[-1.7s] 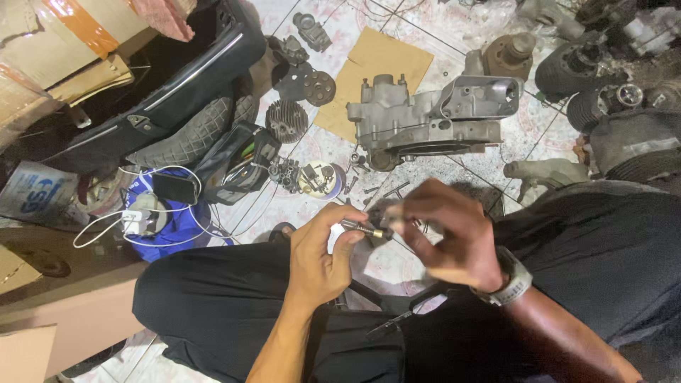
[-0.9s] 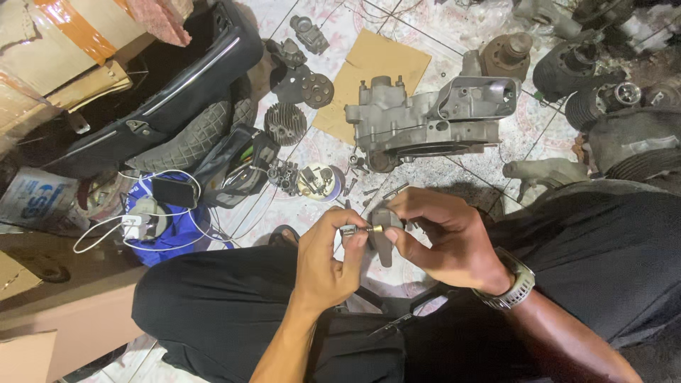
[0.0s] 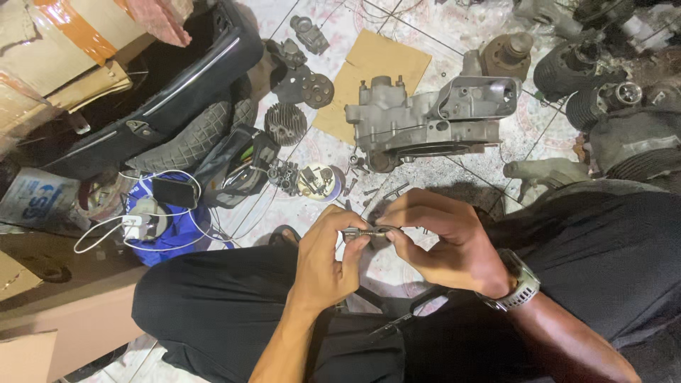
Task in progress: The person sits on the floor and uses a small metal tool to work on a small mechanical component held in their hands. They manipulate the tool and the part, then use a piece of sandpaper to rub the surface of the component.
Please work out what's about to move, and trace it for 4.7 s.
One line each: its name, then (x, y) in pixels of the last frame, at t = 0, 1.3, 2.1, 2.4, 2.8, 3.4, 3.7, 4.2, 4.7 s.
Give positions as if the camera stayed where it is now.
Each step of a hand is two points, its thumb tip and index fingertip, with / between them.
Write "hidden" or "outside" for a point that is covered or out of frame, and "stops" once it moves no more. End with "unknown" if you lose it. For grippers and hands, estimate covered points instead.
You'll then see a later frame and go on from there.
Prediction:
folded piece of gray sandpaper: (384, 228) (386, 216) (398, 219) stops
right hand: (387, 228)/(380, 233) (405, 212)/(394, 205) (405, 214)/(408, 202) (388, 217)/(393, 210) (391, 221)/(400, 221) (399, 216)/(410, 216) (393, 221)/(403, 217) (389, 220)/(401, 216) (392, 215)/(405, 213)

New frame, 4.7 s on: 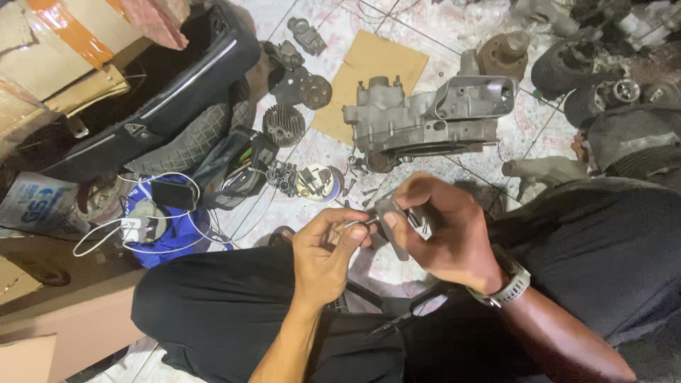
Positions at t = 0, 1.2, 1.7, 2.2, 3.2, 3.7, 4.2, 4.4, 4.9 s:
small metal pin with spring and brass tip: (362, 222) (365, 221) (361, 223) (364, 223) (363, 218) (366, 219) stops
left hand: (362, 227)/(363, 217) (378, 231)/(368, 208) (371, 223)/(369, 215) (372, 226)/(370, 220) (361, 218)/(364, 212) (369, 222)/(373, 212) (361, 217)/(371, 211) (358, 216)/(373, 202) (375, 221)/(373, 203)
right hand: (386, 214)/(399, 212) (397, 201)/(404, 205) (386, 211)/(396, 211) (391, 213)/(401, 217) (391, 205)/(400, 212) (393, 204)/(401, 208) (392, 209)/(402, 213) (396, 200)/(406, 204) (395, 206)/(404, 207)

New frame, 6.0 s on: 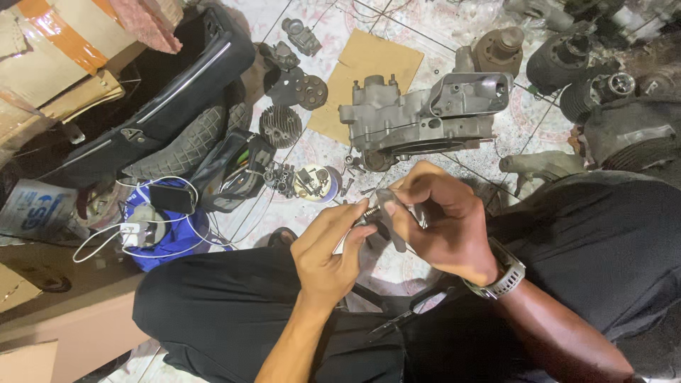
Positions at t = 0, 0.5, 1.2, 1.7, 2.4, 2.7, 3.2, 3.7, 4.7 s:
left hand: (372, 223)/(367, 202) (368, 220)/(370, 209) (364, 216)/(364, 206) (372, 223)/(361, 209) (366, 220)/(359, 206) (366, 220)/(360, 206) (371, 223)/(359, 209) (376, 225)/(362, 214) (364, 224)/(356, 217)
right hand: (394, 200)/(403, 208) (390, 205)/(400, 207) (388, 208)/(395, 212) (391, 208)/(399, 208) (381, 209)/(388, 211) stops

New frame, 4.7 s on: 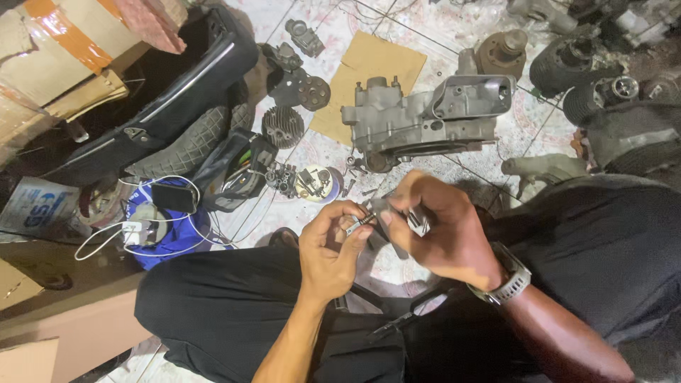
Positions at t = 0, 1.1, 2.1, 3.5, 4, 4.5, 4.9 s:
small metal pin with spring and brass tip: (362, 222) (348, 207) (359, 206) (359, 204) (357, 203) (359, 205) (364, 200)
folded piece of gray sandpaper: (384, 220) (371, 205) (384, 211) stops
left hand: (366, 225)/(357, 218) (357, 209)/(350, 194) (367, 213)/(356, 208) (367, 211)/(355, 207) (359, 209)/(350, 199) (368, 214)/(358, 198) (366, 209)/(363, 193)
right hand: (388, 213)/(394, 213) (373, 208)/(385, 206) (390, 203)/(390, 195) (384, 200)/(384, 200) (386, 200)/(384, 198) (386, 199)/(386, 197) (391, 195)/(391, 193)

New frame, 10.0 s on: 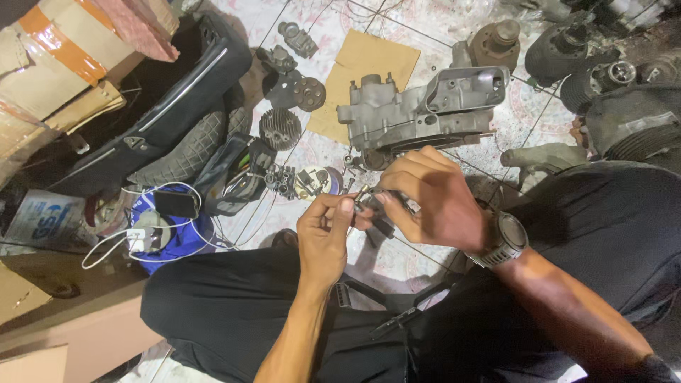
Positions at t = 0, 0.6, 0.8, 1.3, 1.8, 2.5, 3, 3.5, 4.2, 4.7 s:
small metal pin with spring and brass tip: (353, 202) (352, 205) (351, 202) (352, 203) (356, 201) (355, 202) (352, 223) (355, 205) (352, 203) (344, 201)
left hand: (348, 201)/(357, 200) (344, 199)/(353, 208) (340, 199)/(352, 204) (344, 200)/(351, 205) (346, 202)/(354, 200) (345, 203)/(355, 201) (339, 212)/(354, 215) (347, 211)/(351, 201) (361, 205)/(352, 199) (354, 199)/(346, 195)
right hand: (379, 193)/(381, 194) (372, 194)/(376, 195) (376, 195)/(380, 196) (377, 195)/(379, 193) (383, 193)/(383, 191) (378, 195)/(382, 193) (390, 203)/(390, 201) (396, 191)/(387, 183) (382, 197)/(383, 184) (374, 207)/(376, 201)

